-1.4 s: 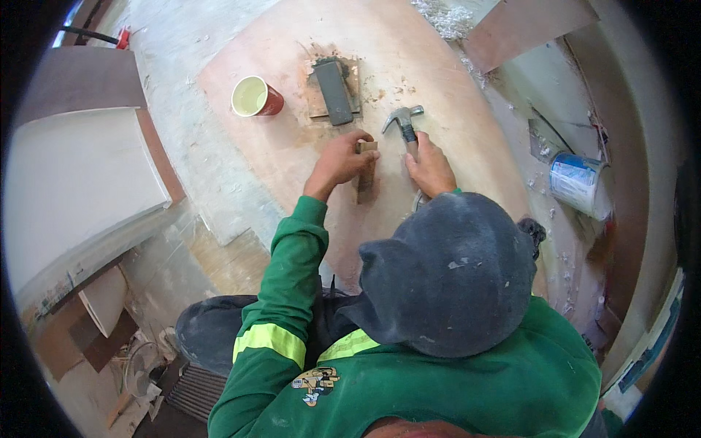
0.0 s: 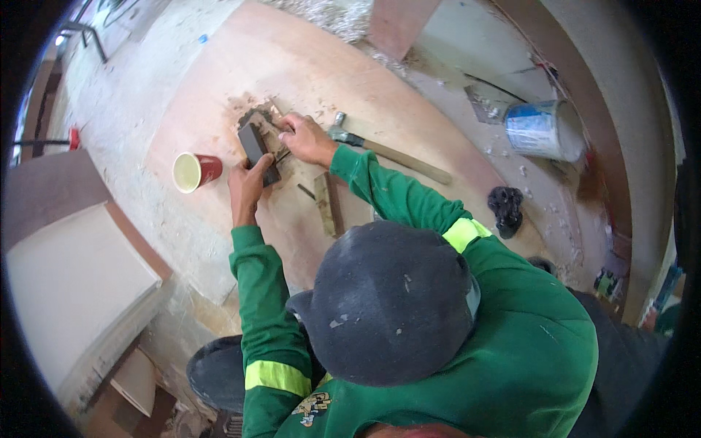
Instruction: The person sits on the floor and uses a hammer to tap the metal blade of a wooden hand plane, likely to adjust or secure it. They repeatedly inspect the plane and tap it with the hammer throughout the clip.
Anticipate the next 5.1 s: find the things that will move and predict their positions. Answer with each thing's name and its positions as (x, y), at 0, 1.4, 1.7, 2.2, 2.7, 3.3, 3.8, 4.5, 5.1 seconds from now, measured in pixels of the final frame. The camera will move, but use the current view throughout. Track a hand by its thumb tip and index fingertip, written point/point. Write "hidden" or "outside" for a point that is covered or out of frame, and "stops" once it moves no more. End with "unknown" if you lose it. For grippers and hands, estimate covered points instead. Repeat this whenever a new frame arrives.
wooden hand plane with metal blade: (326, 204) (325, 190) (356, 165) hidden hidden (255, 105) (236, 155) (250, 138) (260, 150)
dark grey sharpening stone: (259, 154) (263, 173) (267, 173) (272, 163) (262, 167) (257, 208) stops
small stained wooden board: (266, 129) (456, 63) stops
left hand: (271, 156)/(266, 164) (276, 184)/(258, 186) (286, 181)/(267, 181) (288, 178)/(263, 172) (285, 175)/(258, 171) (244, 136)/(241, 122) (165, 152)/(194, 118) (177, 138)/(223, 123) (189, 146)/(217, 130)
right hand: (278, 141)/(287, 129) (317, 213)/(329, 167) (355, 180)/(351, 149) unknown

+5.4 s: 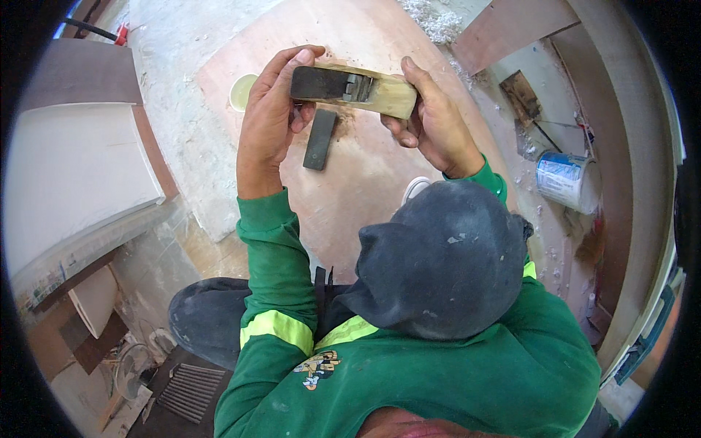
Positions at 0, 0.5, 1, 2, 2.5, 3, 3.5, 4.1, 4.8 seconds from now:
wooden hand plane with metal blade: (359, 89) (343, 97) (336, 107) (335, 108) (375, 71) (376, 62) (362, 48) (353, 46) (345, 41)
left hand: (303, 51)/(323, 52) (293, 46)/(311, 42) (297, 48)/(313, 47) (301, 51)/(314, 50) (365, 109)/(358, 75) (374, 105)/(365, 67) (367, 95)/(352, 55) (363, 94)/(346, 53) (341, 88)/(327, 49)
right hand: (409, 59)/(380, 97) (384, 88)/(342, 109) (371, 103)/(332, 119) (372, 105)/(335, 121) (384, 4)/(381, 42) outside/(395, 29) outside/(376, 9) outside/(361, 13) outside/(370, 19)

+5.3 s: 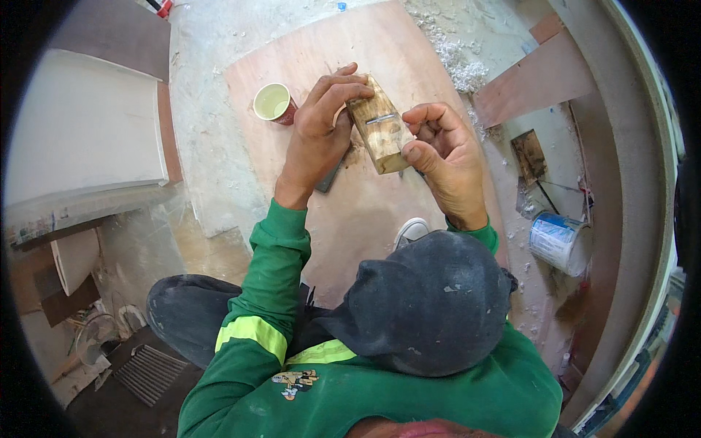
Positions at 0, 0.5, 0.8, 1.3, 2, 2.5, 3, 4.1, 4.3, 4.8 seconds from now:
claw hammer with wooden handle: (439, 178) (439, 178) (439, 178) (439, 178) (439, 178) (439, 178) (428, 178) (402, 153) (491, 191) (490, 191)
wooden hand plane with metal blade: (379, 124) (372, 125) (372, 123) (374, 124) (377, 123) (401, 129) (336, 111) (340, 104) (339, 99) (330, 98)
left hand: (348, 112)/(369, 91) (364, 113)/(366, 93) (353, 110)/(367, 93) (366, 115)/(370, 94) (365, 113)/(369, 92) (399, 146)/(403, 108) (328, 100)/(344, 94) (323, 88)/(344, 86) (321, 87)/(342, 84) (316, 83)/(339, 80)
right hand: (402, 146)/(408, 114) (381, 169)/(398, 124) (383, 163)/(400, 122) (385, 157)/(403, 120) (383, 163)/(402, 121) (413, 112)/(403, 109) (423, 185)/(437, 173) (397, 159)/(399, 146) (440, 180)/(425, 164) (446, 173)/(431, 161)

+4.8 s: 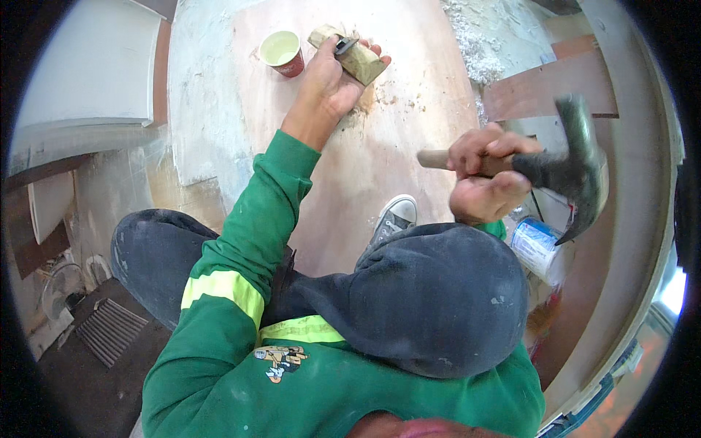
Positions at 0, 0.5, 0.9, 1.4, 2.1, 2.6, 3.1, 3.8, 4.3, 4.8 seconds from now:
claw hammer with wooden handle: (519, 166) (469, 132) (442, 149) (437, 113) (437, 113) (437, 113) (437, 113) hidden hidden hidden
wooden hand plane with metal blade: (348, 55) (377, 49) (392, 62) (392, 66) (402, 61) (404, 62) (411, 67) (414, 89) stops
left hand: (337, 37)/(362, 39) (370, 38)/(390, 45) (396, 60)/(405, 60) (398, 65)/(405, 64) (405, 60)/(409, 55) (382, 52)/(409, 52) (390, 54)/(415, 58) (397, 78)/(415, 82) (393, 76)/(416, 78) (395, 72)/(417, 75)
right hand: (465, 146)/(447, 134) (455, 122)/(446, 125) (435, 153)/(446, 153) (421, 133)/(446, 106) (399, 112)/(412, 84) (397, 110)/(415, 81) (421, 88)/(423, 75) (420, 101)/(429, 91) (415, 101)/(420, 94) (420, 97)/(430, 93)

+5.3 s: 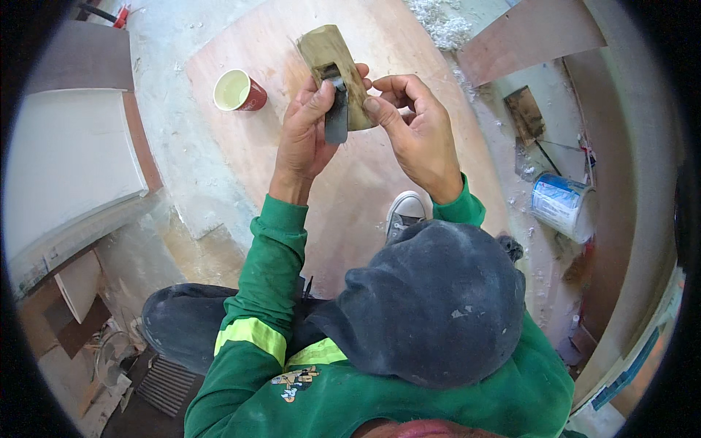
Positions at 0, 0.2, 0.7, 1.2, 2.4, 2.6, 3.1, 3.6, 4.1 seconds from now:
claw hammer with wooden handle: hidden hidden hidden (420, 137) (403, 141) (420, 127) (438, 140) (413, 137) (254, 253)
wooden hand plane with metal blade: (336, 80) (328, 72) (345, 79) (338, 81) (329, 79) (343, 77) (344, 72) (258, 27) (205, 38)
left hand: (330, 80)/(346, 60) (327, 69)/(336, 53) (345, 74)/(352, 62) (332, 76)/(340, 66) (324, 72)/(335, 64) (341, 76)/(352, 58) (318, 74)/(337, 34) (199, 53)/outside (136, 90)/outside
right hand: (370, 102)/(379, 92) (366, 108)/(374, 117) (368, 100)/(363, 124) (410, 133)/(423, 129) (389, 148)/(395, 134) (440, 127)/(412, 121) (427, 144)/(420, 137) (404, 128)/(402, 108) (319, 211)/(349, 125)

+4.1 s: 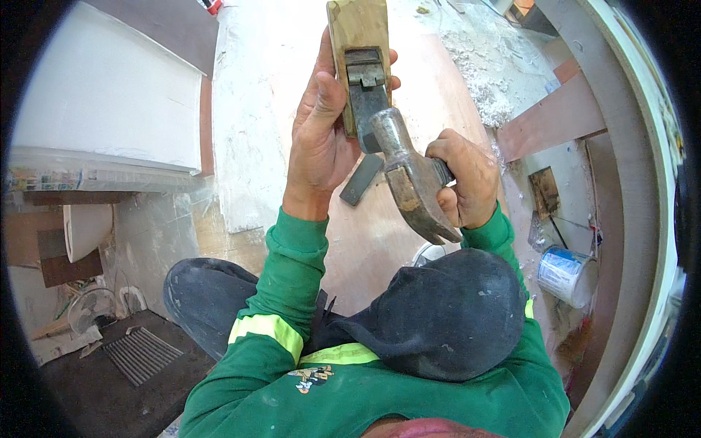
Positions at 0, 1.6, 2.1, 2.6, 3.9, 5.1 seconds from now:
claw hammer with wooden handle: (427, 175) (467, 143) (467, 148) (457, 157) (456, 157) (458, 174)
wooden hand plane with metal blade: (364, 70) (360, 91) (421, 127) (440, 157) (429, 144) (365, 94)
left hand: (311, 77)/(345, 31) (332, 85)/(376, 73) (415, 137)/(415, 105) (424, 152)/(426, 103) (442, 154)/(422, 100) (358, 86)/(368, 81)
right hand: (411, 200)/(431, 159) (444, 152)/(438, 144) (458, 141)/(448, 138) (447, 141)/(439, 141) (447, 135)/(443, 142) (445, 173)/(438, 166)

